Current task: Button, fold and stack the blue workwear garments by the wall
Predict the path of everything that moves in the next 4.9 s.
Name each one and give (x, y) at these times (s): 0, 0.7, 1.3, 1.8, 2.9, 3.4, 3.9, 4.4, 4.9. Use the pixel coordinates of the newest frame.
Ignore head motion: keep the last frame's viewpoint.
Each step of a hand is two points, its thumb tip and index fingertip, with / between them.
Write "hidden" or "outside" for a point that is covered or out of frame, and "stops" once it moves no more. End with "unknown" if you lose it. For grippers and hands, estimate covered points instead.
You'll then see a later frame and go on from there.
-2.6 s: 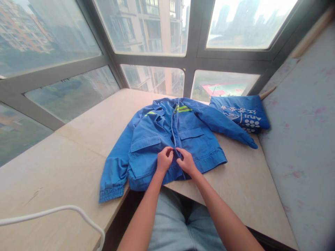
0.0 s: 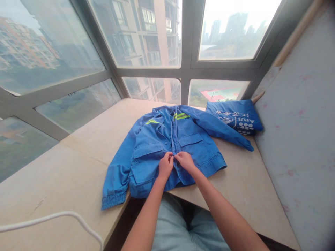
blue work jacket with reflective stripes: (172, 145) (174, 151) stops
left hand: (173, 158)/(174, 155) (174, 171)/(174, 165) (173, 174)/(176, 170) (170, 165)/(175, 161) (169, 150)/(169, 151) stops
right hand: (176, 156)/(176, 159) (179, 165)/(176, 165) (178, 173)/(178, 171) unknown

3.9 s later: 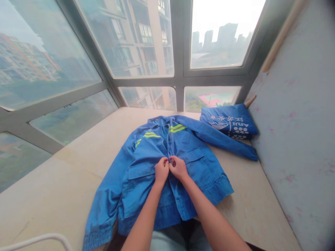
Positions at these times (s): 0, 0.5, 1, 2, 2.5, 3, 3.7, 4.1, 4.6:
left hand: (168, 161)/(169, 161) (168, 160)/(168, 161) (167, 161)/(167, 161) (168, 162)/(168, 158) (168, 161)/(166, 158) (168, 163)/(168, 159) (160, 152)/(162, 147) (161, 152)/(162, 149) (163, 146)/(164, 146)
right hand: (171, 163)/(168, 160) (173, 162)/(169, 161) (170, 160)/(169, 161) (169, 159)/(170, 162) (169, 160)/(169, 162) (168, 159)/(171, 163) (168, 155)/(166, 152) (166, 154)/(167, 150) (170, 150)/(169, 145)

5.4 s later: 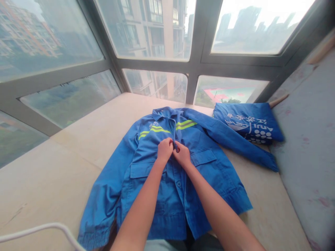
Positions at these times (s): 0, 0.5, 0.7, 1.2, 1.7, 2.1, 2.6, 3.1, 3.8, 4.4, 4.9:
blue work jacket with reflective stripes: (174, 163) (174, 164) (174, 164) (174, 164) (174, 165) (174, 164) (177, 170) (178, 179) stops
left hand: (171, 143)/(173, 143) (171, 143)/(173, 142) (171, 143)/(174, 142) (171, 140)/(172, 141) (169, 140)/(169, 140) (171, 143)/(171, 141) (173, 150)/(174, 146) (168, 148)/(170, 146) (169, 145)/(168, 146) stops
right hand: (175, 150)/(173, 142) (175, 150)/(174, 141) (175, 150)/(174, 141) (174, 149)/(172, 140) (174, 146)/(172, 141) (173, 141)/(173, 142) (175, 147)/(174, 152) (177, 160)/(177, 165) (173, 150)/(173, 145) (176, 146)/(174, 144) (175, 149)/(172, 144)

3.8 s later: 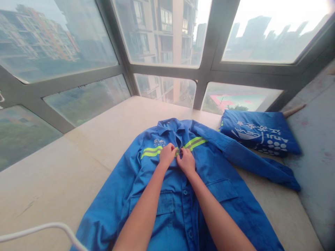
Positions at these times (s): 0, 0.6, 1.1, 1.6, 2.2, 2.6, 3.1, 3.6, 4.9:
right hand: (179, 155)/(180, 150) (183, 152)/(181, 149) (182, 154)/(179, 149) (182, 153)/(179, 148) (182, 152)/(180, 149) (181, 152)/(179, 150) (181, 151)/(180, 150) (181, 148)/(182, 154) (183, 152)/(183, 148)

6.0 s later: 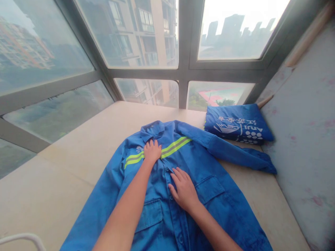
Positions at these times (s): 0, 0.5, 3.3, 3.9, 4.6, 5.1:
blue work jacket with reflective stripes: (169, 188) (162, 166) (158, 165) (157, 162) (156, 155) (153, 158)
left hand: (160, 145)/(157, 140) (165, 130)/(164, 127) unknown
right hand: (171, 185)/(169, 174) (164, 176)/(162, 163) (236, 200)/(219, 190) (174, 187)/(171, 178) (176, 132)/(176, 125) (182, 123)/(186, 115)

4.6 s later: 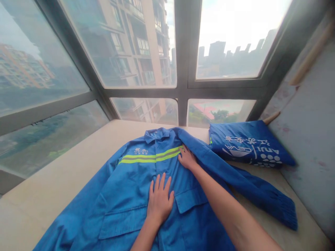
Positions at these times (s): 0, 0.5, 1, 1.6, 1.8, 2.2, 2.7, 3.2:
blue work jacket with reflective stripes: (159, 190) (155, 194) (153, 196) (155, 195) stops
left hand: (171, 191)/(171, 177) (166, 196)/(166, 181) (144, 178)/(146, 171) unknown
right hand: (180, 155)/(179, 147) (185, 143)/(189, 134) (179, 146)/(178, 142) (184, 147)/(183, 144) (184, 148)/(183, 144) (184, 148)/(183, 144) (185, 153)/(186, 148) (207, 191)/(206, 179)

